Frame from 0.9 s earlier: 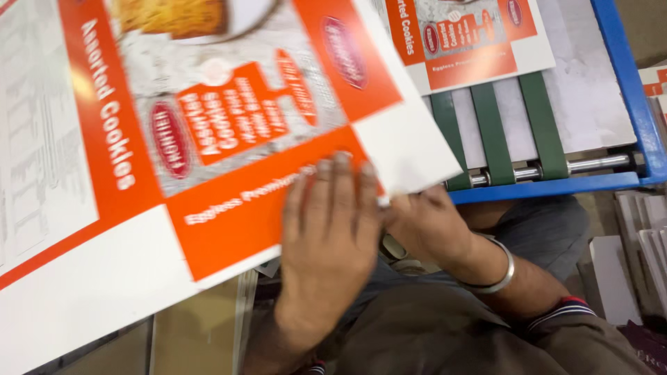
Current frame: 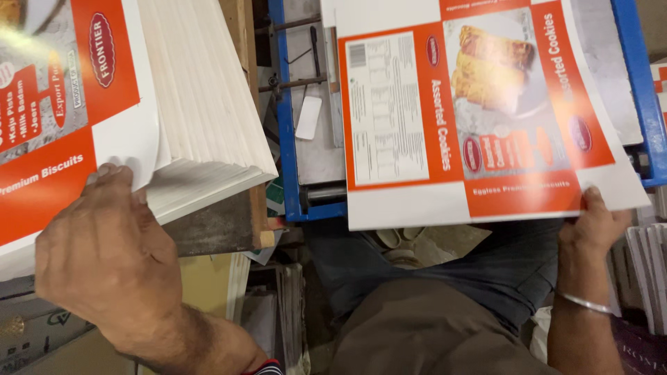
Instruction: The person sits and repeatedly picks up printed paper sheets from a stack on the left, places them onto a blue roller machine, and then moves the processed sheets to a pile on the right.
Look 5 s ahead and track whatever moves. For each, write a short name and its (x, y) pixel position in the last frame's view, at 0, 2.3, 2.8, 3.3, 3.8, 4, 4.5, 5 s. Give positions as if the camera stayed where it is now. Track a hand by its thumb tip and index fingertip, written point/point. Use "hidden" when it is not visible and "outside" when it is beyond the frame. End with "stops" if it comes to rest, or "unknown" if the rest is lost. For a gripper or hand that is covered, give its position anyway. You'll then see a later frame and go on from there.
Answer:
printed cookie box sheet: (485, 109) outside hidden hidden hidden hidden hidden hidden
printed cookie box sheet: (52, 104) (445, 80) (485, 106) (471, 51) (473, 18) (473, 18) (473, 18) hidden
printed cookie box sheet: hidden (90, 94) (77, 67) (67, 90) (11, 75) (139, 115) (347, 108) (483, 100)
printed cookie box sheet: hidden hidden hidden hidden (101, 80) (101, 80) (101, 80) (67, 96)
left hand: (132, 214)/(125, 194) (208, 207)/(161, 179) (184, 204)/(152, 189) (155, 201)/(126, 190) (56, 201)/(32, 194) (328, 211)/(317, 167) (301, 251)/(254, 201) (145, 197)/(137, 174)
right hand: (590, 187)/(609, 166) (541, 147)/(550, 136) (599, 191)/(617, 174) (569, 123)/(577, 118) (485, 143)/(471, 132) (451, 218)/(418, 169) (531, 121)/(541, 97) (600, 183)/(618, 159)

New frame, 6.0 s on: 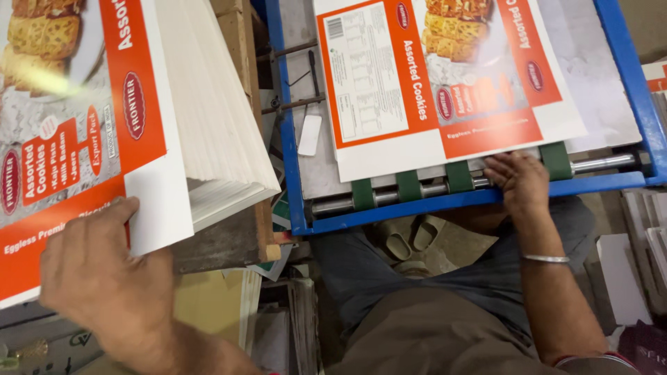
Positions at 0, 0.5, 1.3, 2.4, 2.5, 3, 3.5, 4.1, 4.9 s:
printed cookie box sheet: (73, 120) (137, 159) (454, 92) (444, 74) (440, 61) (440, 61) (440, 61) (440, 61) hidden
printed cookie box sheet: hidden hidden (51, 146) (68, 125) (67, 125) (132, 146) (295, 130) (457, 123) (449, 77)
printed cookie box sheet: hidden hidden hidden hidden hidden hidden (38, 168) (73, 137) (72, 126)
left hand: (142, 232)/(130, 222) (334, 239)/(318, 199) (163, 205)/(133, 186) (151, 224)/(135, 214) (147, 231)/(126, 221) (300, 226)/(291, 190) (267, 266)/(218, 230) (141, 222)/(126, 209) (142, 217)/(133, 213)
right hand: (516, 153)/(507, 149) (426, 225)/(398, 179) (573, 148)/(592, 130) (526, 160)/(519, 154) (511, 166)/(503, 163) (419, 223)/(391, 182) (496, 125)/(501, 102) (594, 192)/(610, 173) (530, 152)/(526, 147)

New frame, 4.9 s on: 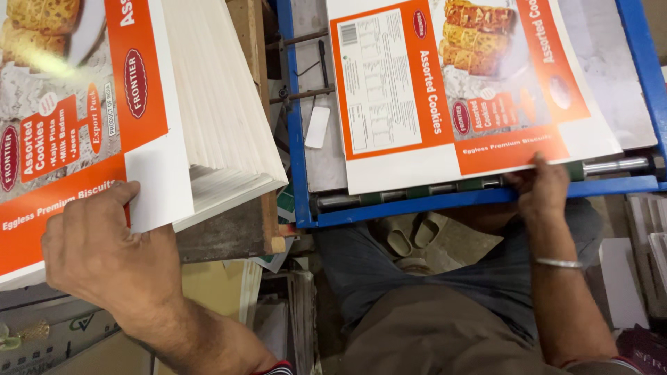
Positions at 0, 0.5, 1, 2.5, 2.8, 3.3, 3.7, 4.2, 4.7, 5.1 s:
printed cookie box sheet: (464, 73) (455, 36) (455, 36) hidden hidden hidden hidden hidden hidden hidden
printed cookie box sheet: (73, 109) (65, 101) (74, 94) (476, 91) (460, 60) (453, 9) (453, 9) (453, 9) (453, 9) hidden
printed cookie box sheet: hidden hidden hidden (68, 105) (61, 113) (56, 111) (32, 101) (264, 100) (449, 105) (456, 72)
printed cookie box sheet: hidden hidden hidden hidden hidden hidden (137, 135) (137, 135) (60, 122) (73, 114)
left hand: (144, 206)/(135, 201) (124, 221)/(118, 217) (136, 204)/(109, 203) (165, 216)/(139, 197) (160, 231)/(147, 215) (165, 256)/(144, 226) (54, 244)/(58, 226) (342, 271)/(304, 242) (173, 212)/(163, 203) (169, 213)/(156, 193)
right hand: (538, 152)/(534, 147) (606, 164)/(625, 175) (621, 203)/(603, 218) (585, 165)/(599, 148) (570, 115)/(581, 118) (505, 134)/(497, 135) (442, 145)/(422, 134) (489, 122)/(488, 98) (570, 179)/(588, 162) (568, 134)/(585, 126)

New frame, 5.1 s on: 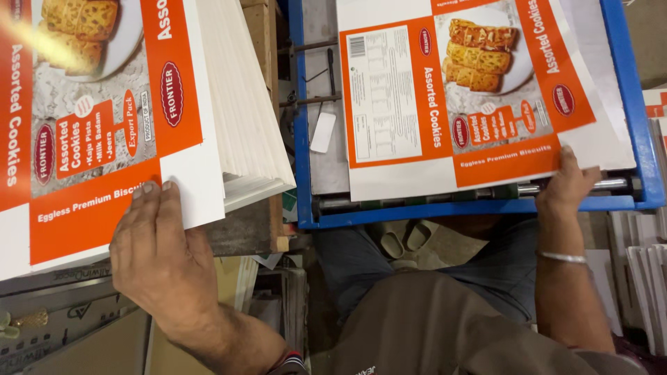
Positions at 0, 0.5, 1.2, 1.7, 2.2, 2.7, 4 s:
printed cookie box sheet: (469, 89) (491, 48) (491, 48) hidden hidden hidden hidden
printed cookie box sheet: (94, 109) (82, 100) (241, 128) (473, 80) (477, 120) (470, 73) (493, 6)
printed cookie box sheet: hidden hidden outside (79, 122) (99, 106) (89, 103) (326, 91)
left hand: (181, 210)/(170, 190) (172, 229)/(160, 208) (414, 272)/(391, 223) (200, 198)/(181, 170) (204, 213)/(185, 186) (184, 206)/(176, 197) (329, 278)/(294, 233)
right hand: (566, 149)/(583, 142) (488, 166)/(478, 164) (448, 149)/(439, 123) (575, 151)/(598, 145) (583, 196)/(603, 179) (539, 145)/(536, 144) (497, 100)/(496, 66)

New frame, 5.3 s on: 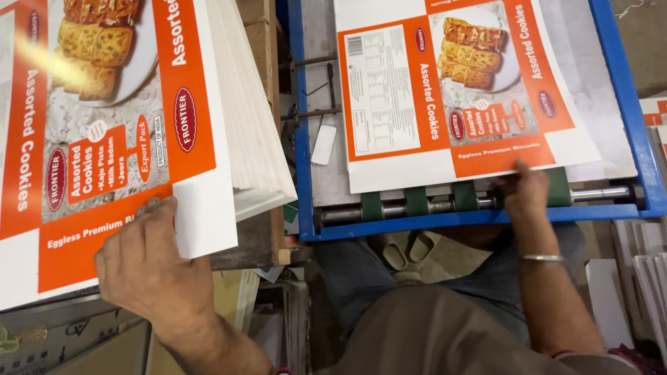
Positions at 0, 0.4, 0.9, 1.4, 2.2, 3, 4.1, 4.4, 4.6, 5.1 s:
printed cookie box sheet: (94, 125) (11, 196) (283, 150) (392, 128) (477, 110) (451, 65) (451, 65) (451, 65) hidden hidden
printed cookie box sheet: hidden (179, 144) (179, 144) (179, 144) (95, 117) (79, 96) (472, 106) (475, 140) (468, 125) (453, 86)
printed cookie box sheet: hidden hidden hidden hidden hidden (158, 134) (91, 115) (97, 114) (95, 113) (90, 109)
left hand: (184, 210)/(171, 206) (142, 217)/(128, 188) (383, 235)/(355, 191) (206, 189)/(165, 164) (190, 193)/(170, 188) (93, 215)/(89, 182) (184, 205)/(171, 189) (176, 202)/(166, 191) (175, 206)/(165, 193) (174, 210)/(159, 200)
right hand: (520, 159)/(518, 153) (473, 169)/(460, 163) (436, 158)/(419, 128) unknown

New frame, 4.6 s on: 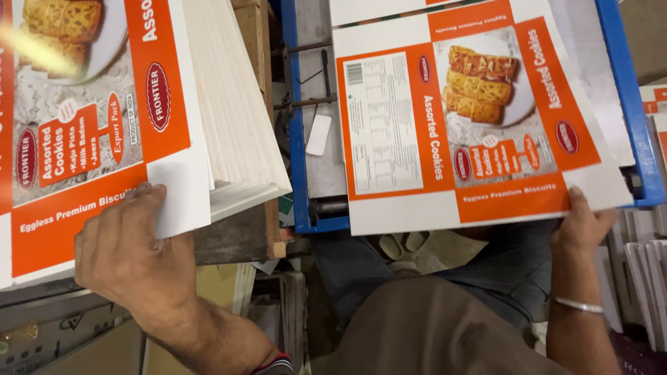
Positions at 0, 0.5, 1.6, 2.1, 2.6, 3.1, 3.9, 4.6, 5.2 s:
printed cookie box sheet: (469, 115) (454, 74) (549, 34) hidden hidden hidden hidden hidden hidden
printed cookie box sheet: (78, 115) (73, 109) (391, 111) (442, 115) (475, 102) (491, 62) (491, 62) (491, 62) hidden
printed cookie box sheet: hidden hidden (50, 139) (61, 150) (90, 113) (78, 114) (321, 108) (475, 121) (466, 96)
printed cookie box sheet: hidden hidden hidden hidden hidden hidden (55, 138) (87, 98) (83, 94)
left hand: (169, 209)/(158, 197) (169, 214)/(153, 205) (277, 228)/(228, 189) (174, 205)/(158, 186) (167, 210)/(161, 193) (138, 228)/(116, 194) (322, 257)/(284, 217) (180, 188)/(165, 170) (177, 193)/(162, 182)
right hand: (572, 188)/(592, 170) (517, 158)/(509, 157) (545, 125)/(557, 102) (580, 182)/(598, 164) (582, 169)/(597, 149) (510, 165)/(502, 163) (495, 129)/(503, 105) (571, 203)/(590, 187) (562, 158)/(576, 149)

